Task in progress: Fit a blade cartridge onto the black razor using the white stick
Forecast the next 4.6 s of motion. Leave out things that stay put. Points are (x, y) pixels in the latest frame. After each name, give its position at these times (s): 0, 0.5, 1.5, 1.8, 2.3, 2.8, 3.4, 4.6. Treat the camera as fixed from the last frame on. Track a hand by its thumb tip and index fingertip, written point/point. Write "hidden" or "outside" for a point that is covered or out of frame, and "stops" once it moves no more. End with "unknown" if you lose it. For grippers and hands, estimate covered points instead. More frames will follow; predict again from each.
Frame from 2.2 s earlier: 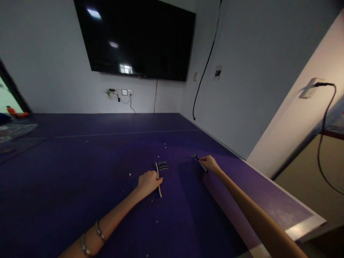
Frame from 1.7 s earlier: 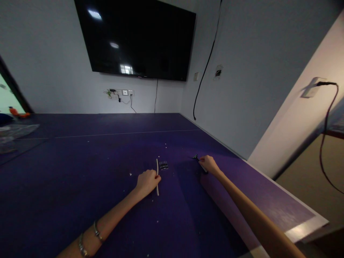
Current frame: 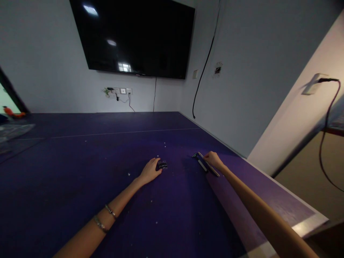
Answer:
clear pack of blade cartridges: (162, 165) (162, 165) (198, 160) (211, 159) stops
left hand: (161, 169)/(161, 160) (161, 169)/(162, 159) (175, 174)/(176, 161) (168, 172)/(171, 163) (165, 173)/(169, 166) (164, 174)/(169, 167) (146, 169)/(150, 163) (131, 172)/(132, 165)
right hand: (204, 158)/(204, 162) (205, 155)/(205, 157) (201, 165)/(195, 156) (216, 162)/(209, 155) (217, 164)/(210, 157) (217, 164)/(209, 156) (204, 154)/(199, 149) (176, 167)/(175, 161)

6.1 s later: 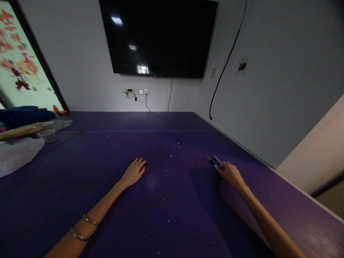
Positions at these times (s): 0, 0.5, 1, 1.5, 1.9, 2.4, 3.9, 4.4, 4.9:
black and silver razor handle: (216, 166) (211, 162) (182, 158) (178, 161) (162, 166) stops
white toothbrush-like stick: (221, 165) (221, 165) (221, 165) (221, 165) (221, 165) (221, 165) (182, 168) (169, 171) (169, 171)
left hand: (145, 168)/(146, 161) (151, 162)/(153, 159) (182, 159)/(183, 166) (177, 157)/(177, 165) (162, 163)/(159, 169) (161, 166)/(159, 170) (163, 170)/(159, 175) stops
right hand: (218, 168)/(218, 171) (213, 165)/(213, 168) (187, 163)/(183, 163) (180, 166)/(177, 166) (203, 167)/(200, 167) (217, 171)/(216, 175) (183, 170)/(186, 175) (169, 172)/(171, 175) (167, 170)/(172, 173)

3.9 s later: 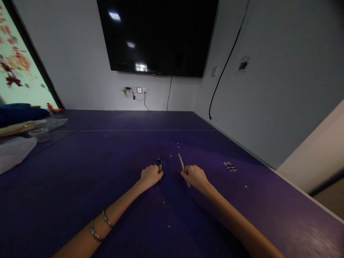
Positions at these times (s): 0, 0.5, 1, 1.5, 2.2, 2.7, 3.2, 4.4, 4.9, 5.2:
white toothbrush-like stick: (184, 170) (169, 173) stops
clear pack of blade cartridges: (230, 166) (230, 166) (230, 166) (231, 166) (231, 165) (213, 162) (177, 166) stops
left hand: (162, 172)/(159, 176) (162, 172)/(159, 175) (163, 171)/(159, 175) (156, 165)/(156, 171) (156, 166)/(155, 172) (156, 167)/(156, 172) (156, 168)/(156, 172) (155, 168)/(156, 172) (147, 161)/(147, 164) (142, 160)/(138, 154)
right hand: (184, 171)/(186, 176) (168, 173)/(171, 176) (167, 171)/(172, 174) (216, 160)/(218, 158) (229, 167)/(234, 164) (211, 164)/(215, 160) (176, 168)/(179, 163) (177, 172)/(176, 164) (183, 161)/(182, 157) (187, 163)/(186, 158)

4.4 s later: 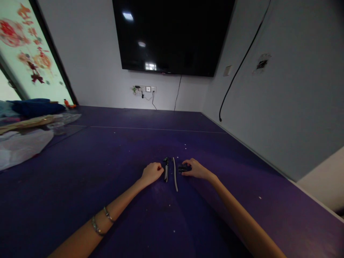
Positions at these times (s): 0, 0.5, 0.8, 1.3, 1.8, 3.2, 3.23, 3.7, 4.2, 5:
black and silver razor handle: (167, 170) (167, 170) (167, 170) (167, 170) (167, 170) (163, 165) (162, 163) (150, 157) stops
left hand: (161, 168)/(162, 172) (153, 160)/(153, 163) (148, 158)/(145, 152) (149, 160)/(147, 154) (149, 160)/(146, 154) (167, 159)/(163, 166) (166, 158)/(162, 164) (153, 152)/(156, 155) (156, 150)/(154, 157) (156, 148)/(154, 157)
right hand: (183, 174)/(182, 165) (190, 163)/(188, 158) (193, 166)/(193, 159) stops

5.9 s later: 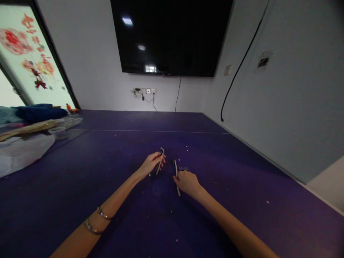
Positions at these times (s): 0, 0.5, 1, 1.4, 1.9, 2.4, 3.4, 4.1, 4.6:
black and silver razor handle: (160, 161) (166, 160) (169, 165) (171, 168) stops
white toothbrush-like stick: (177, 178) (186, 155) (192, 163) (194, 162) (193, 167) (197, 162) (197, 164) stops
left hand: (164, 157)/(165, 158) (171, 164)/(169, 162) (179, 168)/(176, 166) (180, 171)/(177, 170) (181, 173)/(178, 171) stops
right hand: (174, 176)/(178, 179) (190, 158)/(185, 157) (196, 164)/(191, 161) (198, 163)/(194, 161) (198, 167)/(193, 163) (200, 164)/(195, 162) (200, 167)/(194, 164) stops

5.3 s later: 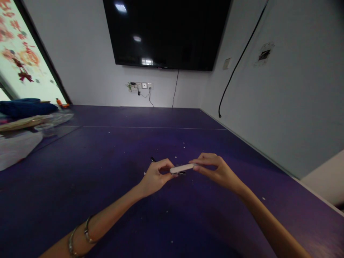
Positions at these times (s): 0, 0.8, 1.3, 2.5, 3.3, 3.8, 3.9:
black and silver razor handle: (164, 168) (163, 163) (164, 161) (164, 161) (166, 163) stops
white toothbrush-like stick: (191, 166) (193, 154) (188, 179) (178, 199) (180, 198) (180, 198) (182, 194)
left hand: (179, 176)/(177, 174) (169, 163)/(167, 163) (166, 162)/(169, 166) (166, 163)/(167, 167) (168, 164)/(169, 170) stops
right hand: (195, 169)/(189, 164) (195, 159)/(192, 159) (186, 168)/(184, 177) (178, 183)/(175, 194) (180, 183)/(176, 195) (181, 182)/(177, 194) (181, 181)/(177, 192)

